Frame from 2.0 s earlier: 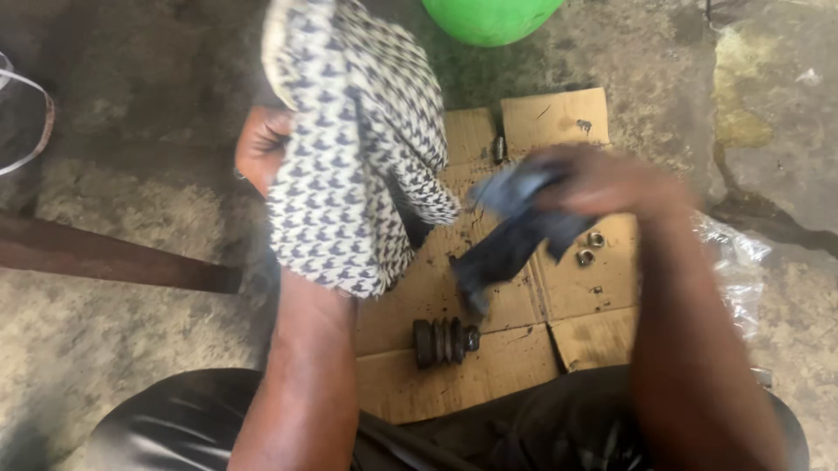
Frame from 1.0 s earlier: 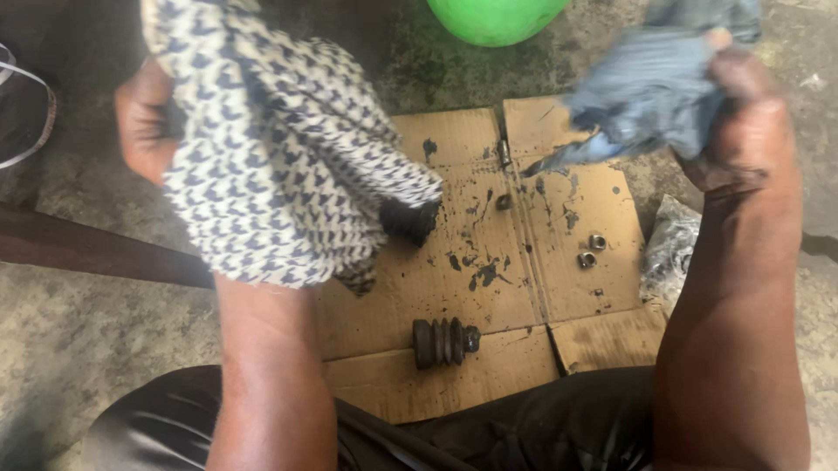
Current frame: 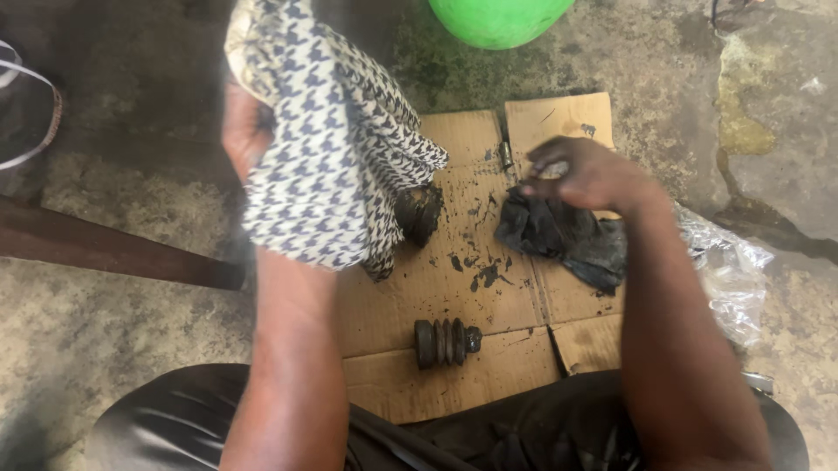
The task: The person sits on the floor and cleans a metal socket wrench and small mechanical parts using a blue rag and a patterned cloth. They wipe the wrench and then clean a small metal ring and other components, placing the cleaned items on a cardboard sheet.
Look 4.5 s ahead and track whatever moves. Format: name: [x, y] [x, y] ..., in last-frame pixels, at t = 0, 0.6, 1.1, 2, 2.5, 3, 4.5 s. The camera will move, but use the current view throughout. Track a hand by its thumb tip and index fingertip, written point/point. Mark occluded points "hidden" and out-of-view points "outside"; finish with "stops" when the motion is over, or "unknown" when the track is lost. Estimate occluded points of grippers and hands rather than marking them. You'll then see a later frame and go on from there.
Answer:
black and white houndstooth cloth: [334, 144] [358, 194] [544, 215] [460, 170] [405, 149] [370, 134] [298, 281]
greasy blue rag: [557, 235] [557, 235] [557, 235] [557, 235] [557, 235] [557, 235] [464, 206]
small metal ring: [530, 181] [494, 206] [610, 142] [513, 109] [595, 82] [687, 76] [592, 107]
left hand: [192, 74]/[233, 59] [321, 80]/[369, 74] [504, 197]/[529, 198] [443, 134]/[454, 123] [352, 104]/[391, 93] [319, 105]/[350, 84] [426, 140]/[471, 132]
right hand: [526, 196]/[533, 180] [490, 218]/[481, 209] [589, 141]/[579, 140] [504, 120]/[523, 113] [574, 100]/[594, 88] [711, 58]/[683, 78] [544, 131]/[552, 109]

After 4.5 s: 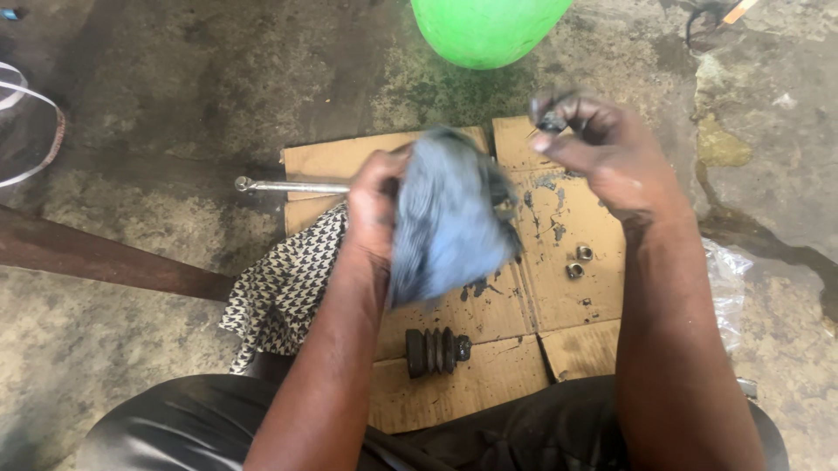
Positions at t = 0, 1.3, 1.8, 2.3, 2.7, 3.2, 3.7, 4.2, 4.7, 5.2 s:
greasy blue rag: [445, 216] [411, 191] [436, 195] [445, 199] [448, 216] [449, 207] [422, 190] [441, 185] [433, 190] [442, 193]
small metal ring: [551, 124] [440, 173] hidden hidden hidden hidden [446, 146] [449, 154] [451, 160] [454, 166]
left hand: [411, 155]/[453, 148] [404, 135]/[413, 131] [428, 139]/[429, 148] [456, 150]/[445, 158] [432, 146]/[460, 155] [442, 162]/[454, 151] [405, 141]/[429, 132] [438, 152]/[432, 142] [363, 126]/[388, 121] [435, 150]/[421, 136]
right hand: [521, 147]/[530, 126] [432, 190]/[430, 176] [449, 204]/[428, 192] [469, 175]/[457, 158] [458, 187]/[446, 169] [457, 191]/[452, 171] [450, 171]/[442, 159] [446, 180]/[452, 144] [475, 173]/[491, 171] [446, 184]/[450, 164]

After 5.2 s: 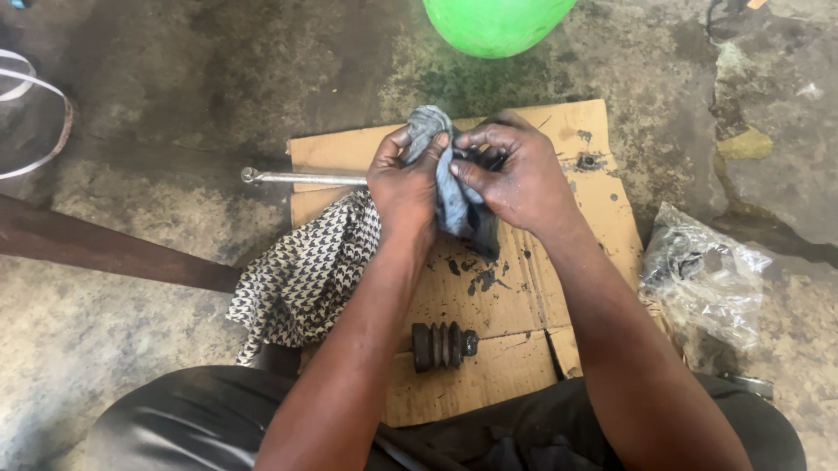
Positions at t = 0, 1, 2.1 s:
greasy blue rag: [449, 181] [448, 159] [447, 176]
small metal ring: [461, 153] [488, 121] [474, 135]
left hand: [441, 136]/[428, 122] [456, 132]/[464, 127] [418, 111]/[442, 105]
right hand: [453, 171]/[458, 151] [488, 133]/[500, 117] [467, 141]/[474, 121]

